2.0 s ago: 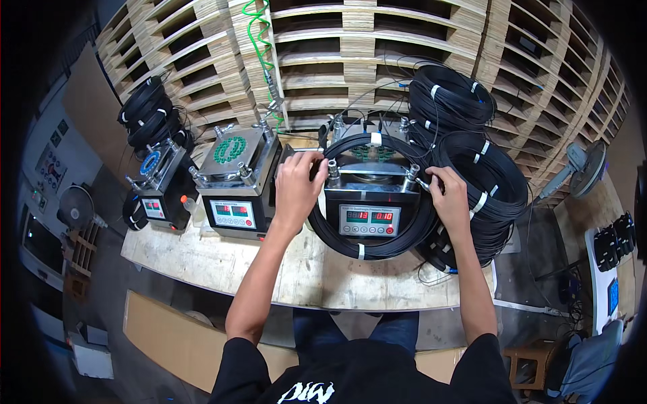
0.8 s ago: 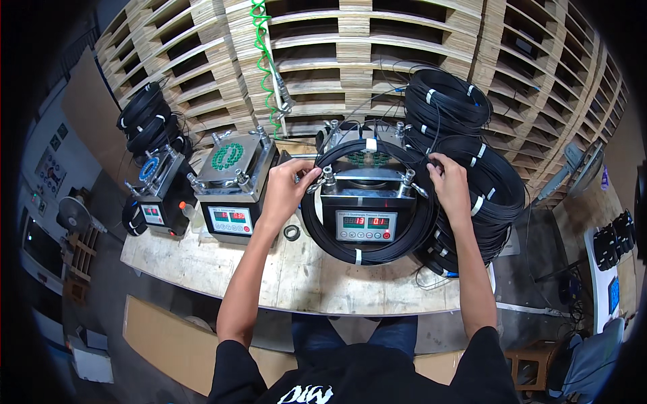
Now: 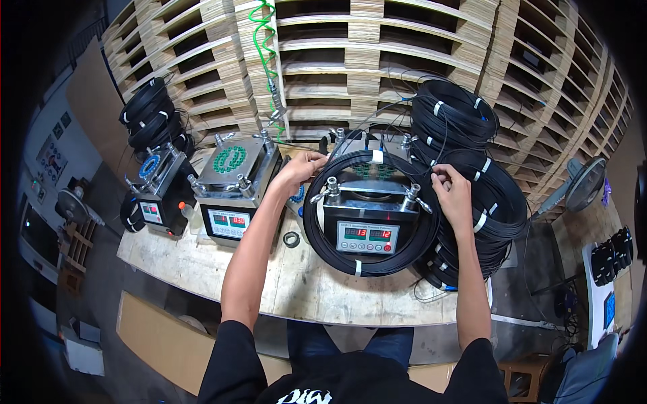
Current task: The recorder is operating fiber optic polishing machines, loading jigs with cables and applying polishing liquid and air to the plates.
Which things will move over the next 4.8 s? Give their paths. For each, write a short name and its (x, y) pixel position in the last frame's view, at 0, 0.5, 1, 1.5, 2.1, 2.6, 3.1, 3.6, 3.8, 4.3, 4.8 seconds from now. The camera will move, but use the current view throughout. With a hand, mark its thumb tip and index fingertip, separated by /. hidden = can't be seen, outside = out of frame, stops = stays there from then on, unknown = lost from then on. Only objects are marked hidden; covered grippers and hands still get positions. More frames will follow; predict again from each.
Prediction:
left hand: (330, 158)/(332, 167) (337, 155)/(337, 161) (335, 153)/(336, 156) (332, 153)/(336, 159) (334, 148)/(342, 154) (343, 147)/(342, 156) (330, 138)/(339, 150) (325, 133)/(335, 145) stops
right hand: (436, 177)/(437, 171) (436, 178)/(437, 172) (434, 180)/(436, 172) (444, 175)/(438, 170) (429, 168)/(423, 158) (417, 142)/(405, 149) (438, 142)/(417, 149) (432, 139)/(415, 144) stops

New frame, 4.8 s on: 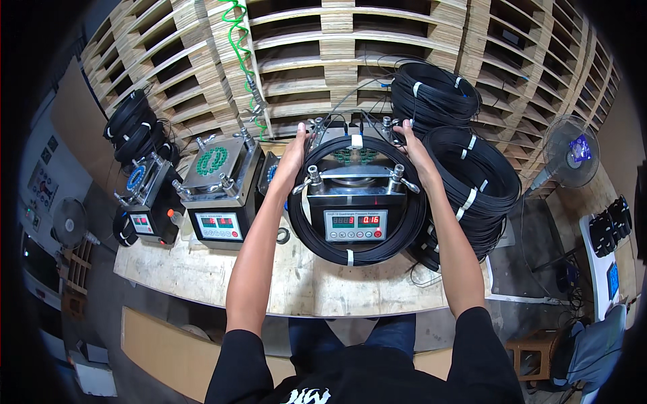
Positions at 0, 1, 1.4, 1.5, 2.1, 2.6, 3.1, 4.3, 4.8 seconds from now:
left hand: (303, 123)/(319, 137) (305, 127)/(320, 142) (304, 124)/(322, 138) (298, 125)/(313, 138) (302, 119)/(314, 133) (311, 116)/(316, 130) (309, 117)/(318, 131) (315, 123)/(324, 137) (318, 122)/(323, 136)

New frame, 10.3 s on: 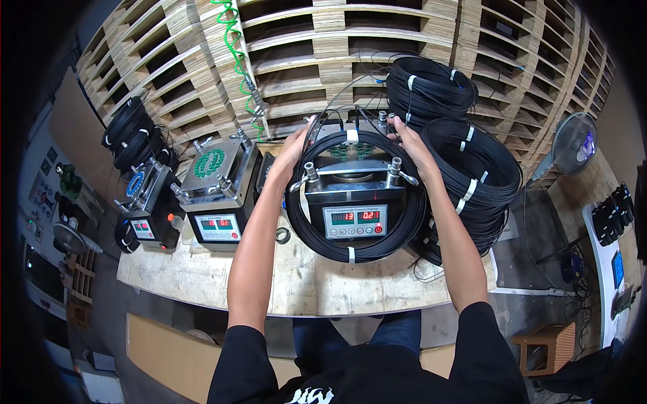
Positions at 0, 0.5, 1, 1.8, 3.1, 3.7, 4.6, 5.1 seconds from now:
right hand: (398, 116)/(386, 124) (396, 118)/(384, 126) (398, 117)/(387, 124) (399, 119)/(388, 127) (400, 116)/(393, 121) (399, 117)/(391, 122) (399, 118)/(388, 125) (398, 117)/(405, 131)

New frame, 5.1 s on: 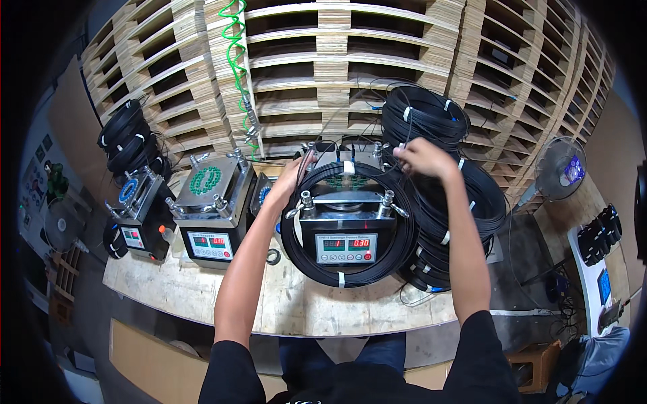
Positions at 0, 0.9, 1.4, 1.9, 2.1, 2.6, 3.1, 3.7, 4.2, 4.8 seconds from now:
left hand: (311, 151)/(316, 162) (305, 158)/(312, 167) (306, 159)/(308, 164) (297, 142)/(304, 145) (303, 140)/(310, 142) (313, 128)/(311, 142) (318, 129)/(305, 143) (320, 129)/(331, 148) (287, 189)/(287, 182) (319, 214)/(312, 218)
right hand: (392, 149)/(398, 162) (378, 140)/(380, 139) (361, 147)/(377, 140) (366, 137)/(360, 138) (384, 143)/(380, 135) (430, 185)/(435, 165) (414, 214)/(411, 194) (410, 214)/(407, 200) (413, 210)/(408, 206) (415, 207)/(409, 208)

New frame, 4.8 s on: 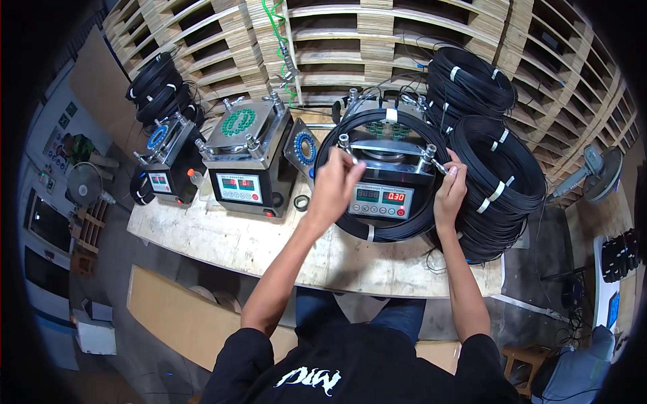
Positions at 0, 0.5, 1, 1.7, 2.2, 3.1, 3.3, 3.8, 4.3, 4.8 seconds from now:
black cable end with blue connector: (380, 104) (380, 104) (380, 104) (380, 104) (380, 104) (382, 105) (379, 105) (379, 104) (371, 83) hidden
black cable end with blue connector: (396, 105) (396, 105) (396, 105) (396, 105) (396, 105) (397, 105) (395, 105) (395, 102) (405, 95) (425, 89)
left hand: (354, 160)/(346, 163) (361, 156)/(351, 151) (353, 151)/(335, 124) (350, 148)/(336, 124) (368, 93)/(376, 93) (382, 111)/(372, 97) (381, 112)/(374, 104) (384, 107)/(376, 101) (370, 82)/(376, 82) (293, 87)/(307, 79)
right hand: (454, 167)/(448, 167) (440, 163)/(447, 170) (439, 169)/(448, 166) (412, 159)/(410, 153) (406, 112)/(403, 106) (397, 111)/(399, 100) (396, 113)/(398, 102) (394, 111)/(395, 101) (404, 101)/(406, 94) (439, 106)/(424, 94)

